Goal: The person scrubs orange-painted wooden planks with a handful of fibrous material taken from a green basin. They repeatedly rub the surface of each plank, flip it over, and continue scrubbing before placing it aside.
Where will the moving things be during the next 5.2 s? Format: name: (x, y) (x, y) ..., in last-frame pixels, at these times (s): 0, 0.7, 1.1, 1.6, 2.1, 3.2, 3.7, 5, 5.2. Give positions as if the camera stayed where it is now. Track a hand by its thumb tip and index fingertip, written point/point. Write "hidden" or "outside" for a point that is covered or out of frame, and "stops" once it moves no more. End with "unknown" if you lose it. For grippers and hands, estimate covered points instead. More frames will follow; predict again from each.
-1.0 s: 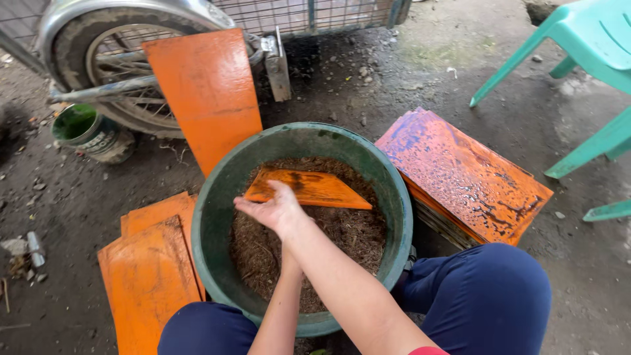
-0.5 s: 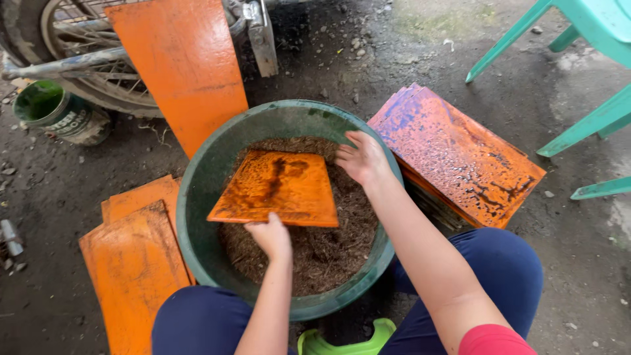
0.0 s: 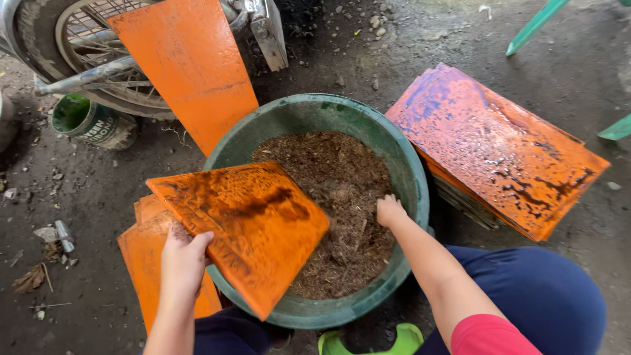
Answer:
stained orange wooden plank: (251, 225) (262, 216) (264, 205) (252, 211) (252, 212) (248, 215) (247, 218) (251, 210) (250, 208)
handful of brown fibrous material: hidden (367, 212) (290, 188) (274, 194) (285, 207) (344, 212) (224, 169) (210, 174) (231, 206)
left hand: (209, 235)/(203, 218) (220, 211)/(200, 198) (218, 186)/(205, 175) (200, 194)/(190, 184) (199, 195)/(193, 183) (197, 199)/(191, 188) (195, 199)/(185, 190) (183, 186)/(191, 184) (172, 190)/(194, 183)
right hand: (379, 213)/(375, 199) (360, 223)/(357, 204) (281, 190)/(286, 175) (263, 176)/(268, 167) (274, 192)/(275, 185) (330, 218)/(339, 198) (205, 179)/(209, 162) (209, 182)/(200, 165) (228, 216)/(222, 198)

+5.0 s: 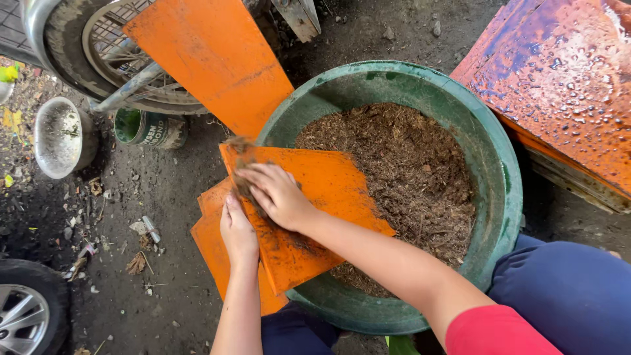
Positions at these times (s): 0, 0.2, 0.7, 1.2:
handful of brown fibrous material: (252, 180) (279, 213) (309, 208) (363, 218)
left hand: (228, 196)/(238, 187) (220, 200)/(241, 185) (211, 203)/(239, 193) (224, 192)/(244, 186)
right hand: (253, 189)/(241, 172) (277, 224)/(269, 205) (303, 207)/(300, 192) (356, 212)/(352, 208)

